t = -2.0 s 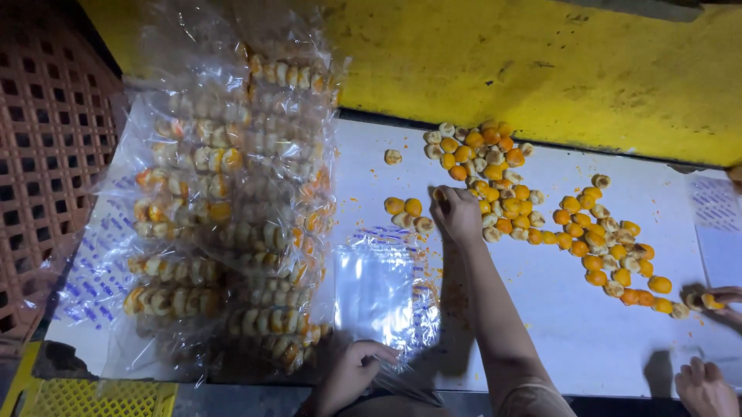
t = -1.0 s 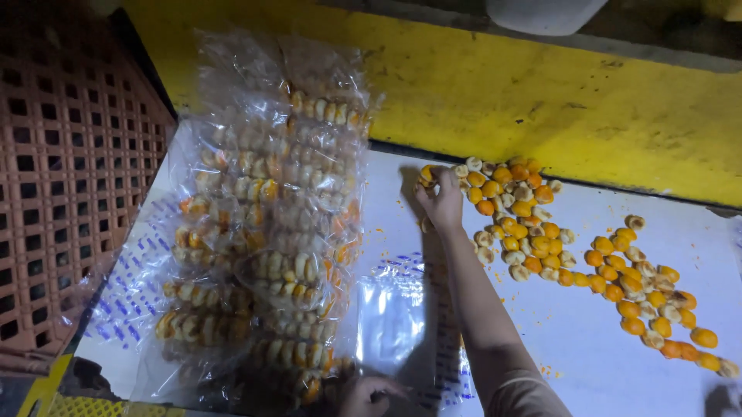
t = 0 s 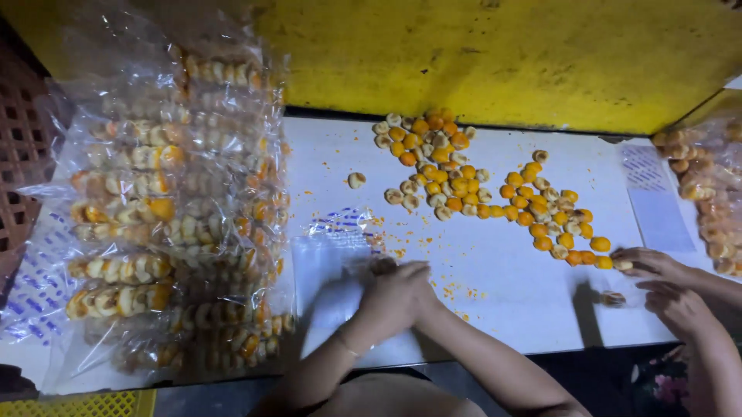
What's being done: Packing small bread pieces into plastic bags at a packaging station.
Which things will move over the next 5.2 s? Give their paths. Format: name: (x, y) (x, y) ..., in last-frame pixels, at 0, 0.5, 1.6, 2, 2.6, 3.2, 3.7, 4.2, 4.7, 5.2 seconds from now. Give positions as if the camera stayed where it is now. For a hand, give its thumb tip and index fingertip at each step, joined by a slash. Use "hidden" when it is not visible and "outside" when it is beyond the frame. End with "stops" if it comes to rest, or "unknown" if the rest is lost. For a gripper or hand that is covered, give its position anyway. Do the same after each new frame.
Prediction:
clear plastic bag: (354, 295) (346, 286) (348, 289) (367, 303) (350, 263) (213, 77) (216, 83) stops
stack of small orange bread pieces: (383, 269) (342, 288) (348, 298) (370, 318) (363, 273) (234, 82) stops
left hand: (413, 290)/(430, 269) (328, 253)/(344, 261) (335, 256)/(353, 255) (373, 262)/(372, 259) (348, 261)/(336, 249) (186, 58)/(187, 62) (359, 303)/(354, 292) (347, 303)/(341, 299) (359, 301)/(353, 284) (351, 282)/(346, 300)
right hand: (394, 283)/(393, 271) (430, 213)/(428, 197) (444, 241)/(451, 235) (372, 274)/(374, 273) (379, 271)/(372, 266) (406, 277)/(399, 271) (398, 289)/(392, 284) (352, 320)/(337, 283) (363, 293)/(360, 277) (390, 276)/(405, 290)

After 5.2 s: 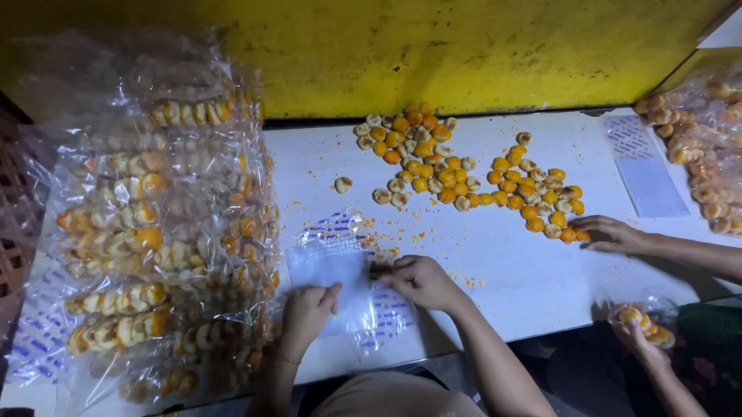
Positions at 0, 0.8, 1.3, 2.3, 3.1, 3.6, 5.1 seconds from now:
clear plastic bag: (333, 290) (330, 281) (330, 281) (363, 289) (368, 273) (366, 280) (188, 132)
stack of small orange bread pieces: (475, 199) (446, 163) (396, 186) (359, 291) (365, 275) (365, 287) (205, 128)
left hand: (346, 290)/(344, 308) (322, 323)/(337, 315) (332, 315)/(350, 308) (350, 258)/(362, 265) (360, 241)/(368, 254) (366, 246)/(365, 243) (347, 305)/(348, 309)
right hand: (382, 280)/(399, 292) (437, 176)/(442, 166) (395, 195)/(401, 175) (382, 294)/(369, 260) (435, 222)/(438, 210) (372, 261)/(375, 251) (352, 314)/(342, 291)

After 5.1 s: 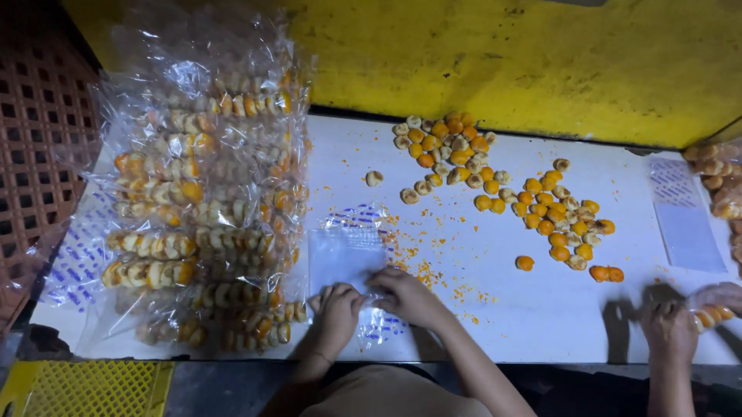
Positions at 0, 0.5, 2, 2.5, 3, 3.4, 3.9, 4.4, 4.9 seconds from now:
clear plastic bag: (350, 272) (350, 271) (357, 275) (350, 268) (350, 268) (350, 268) (350, 268) (367, 274) (355, 279)
stack of small orange bread pieces: hidden hidden hidden (496, 198) (503, 182) (486, 206) (471, 177) (439, 229) (407, 184)
left hand: (364, 299)/(364, 303) (367, 283)/(359, 273) (375, 286)/(377, 286) (354, 281)/(367, 273) (337, 298)/(352, 295) (335, 301)/(350, 299) (366, 285)/(380, 281) (409, 254)/(416, 253) (373, 274)/(387, 266)
right hand: (371, 307)/(365, 283) (364, 293)/(371, 275) (380, 304)/(388, 278) (472, 231)/(454, 219) (493, 186)/(501, 180) (480, 209)/(493, 201) (462, 192)/(477, 172) (430, 237)/(447, 210) (400, 199)/(408, 178)

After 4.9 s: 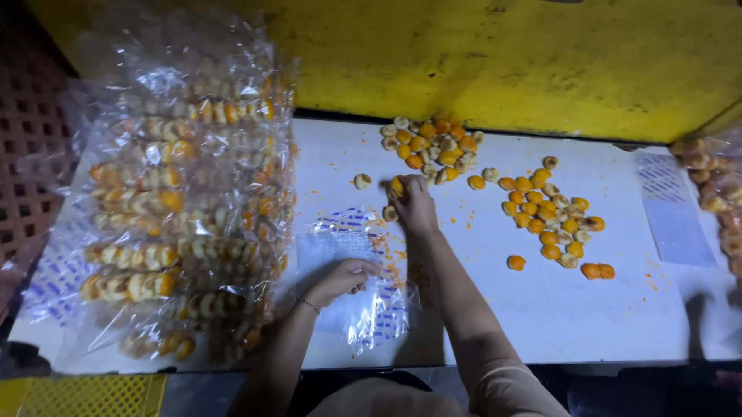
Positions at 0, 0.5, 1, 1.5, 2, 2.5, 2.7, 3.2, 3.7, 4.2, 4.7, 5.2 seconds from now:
clear plastic bag: (348, 284) (363, 285) (352, 313) (364, 298) (381, 285) (379, 292) (363, 296) (340, 263) (387, 277) (314, 187) (233, 112) (233, 119)
stack of small orange bread pieces: (399, 186) (377, 246) (350, 319) (363, 306) (377, 292) (381, 302) (364, 303) (343, 270) (336, 229) (330, 187) (245, 118) (250, 121)
small orange bread piece: (516, 263) (516, 263) (516, 263) (516, 263) (516, 263) (388, 260) hidden hidden hidden hidden hidden hidden
left hand: (366, 278)/(380, 270) (405, 264)/(405, 258) (339, 277)/(350, 287) (360, 261)/(361, 268) (378, 249)/(387, 254) (377, 246)/(383, 252) (366, 246)/(365, 243) (315, 229)/(311, 228) (380, 273)/(383, 265) (283, 192)/(295, 185) (219, 116)/(175, 32) (345, 301)/(350, 301)
right hand: (392, 201)/(400, 179) (396, 279)/(392, 276) (368, 314)/(362, 278) (385, 280)/(389, 268) (471, 263)/(473, 258) (384, 273)/(394, 259) (369, 271)/(366, 257) (365, 270)/(399, 228) (399, 269)/(394, 263) (384, 242)/(379, 225) (420, 268)/(412, 267) (342, 317)/(336, 279)

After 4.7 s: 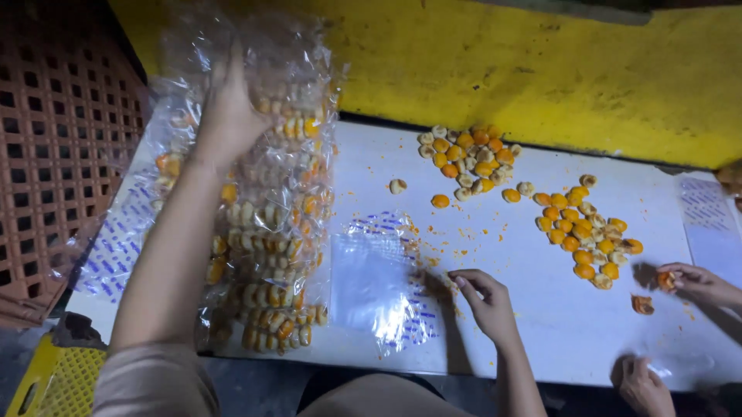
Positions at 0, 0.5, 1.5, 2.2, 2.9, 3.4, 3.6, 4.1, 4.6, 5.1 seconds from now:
clear plastic bag: hidden (370, 280) (372, 282) (372, 282) (389, 292) (408, 285) (379, 273) (399, 273) (378, 264) (401, 286)
stack of small orange bread pieces: hidden (518, 196) (511, 194) (437, 188) (404, 284) (417, 284) (379, 275) (400, 278) (377, 271) (403, 296)
left hand: (278, 123)/(248, 45) (377, 307)/(382, 308) (354, 309)/(372, 305) (366, 305)/(385, 302) (414, 270)/(418, 260) (395, 263)/(393, 239) (371, 251)/(382, 256) (397, 235)/(402, 247) (372, 228)/(377, 238) (414, 245)/(411, 245)
right hand: (457, 281)/(449, 279) (377, 323)/(371, 286) (507, 198)/(509, 185) (427, 197)/(438, 178) (412, 294)/(400, 272) (434, 298)/(407, 261) (440, 226)/(445, 215) (421, 248)/(422, 243) (452, 206)/(454, 199) (414, 264)/(407, 258)

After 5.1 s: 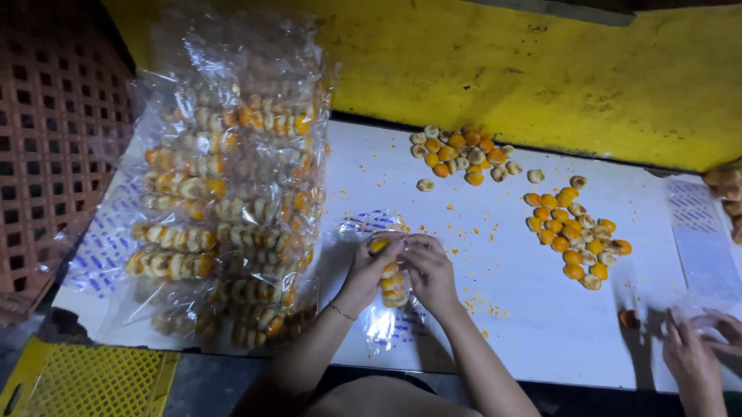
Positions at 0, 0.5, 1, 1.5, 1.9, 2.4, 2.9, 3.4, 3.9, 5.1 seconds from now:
clear plastic bag: (391, 278) (299, 164) (269, 138) stops
clear plastic bag: hidden hidden (361, 286) (361, 278) (384, 279) (364, 274) (381, 280) (388, 294) (376, 277) (376, 277)
stack of small orange bread pieces: (393, 288) (315, 167) (284, 142) stops
stack of small orange bread pieces: hidden hidden hidden (480, 170) (480, 170) (480, 170) (480, 170) (480, 170) (479, 166) (421, 169)
left hand: (403, 237)/(401, 236) (282, 165)/(287, 153) (332, 256)/(343, 241) (371, 295)/(369, 291) (380, 273)/(383, 272) (367, 311)/(367, 311) (406, 300)/(403, 276) (387, 269)/(383, 277) (357, 289)/(372, 283) (358, 285)/(369, 277)
right hand: (403, 255)/(396, 249) (422, 274)/(418, 236) (424, 303)/(415, 283) (378, 289)/(370, 281) (414, 258)/(410, 247) (394, 332)/(392, 300) (413, 294)/(400, 267) (415, 279)/(436, 290) (471, 171)/(481, 172) (412, 181)/(421, 162)

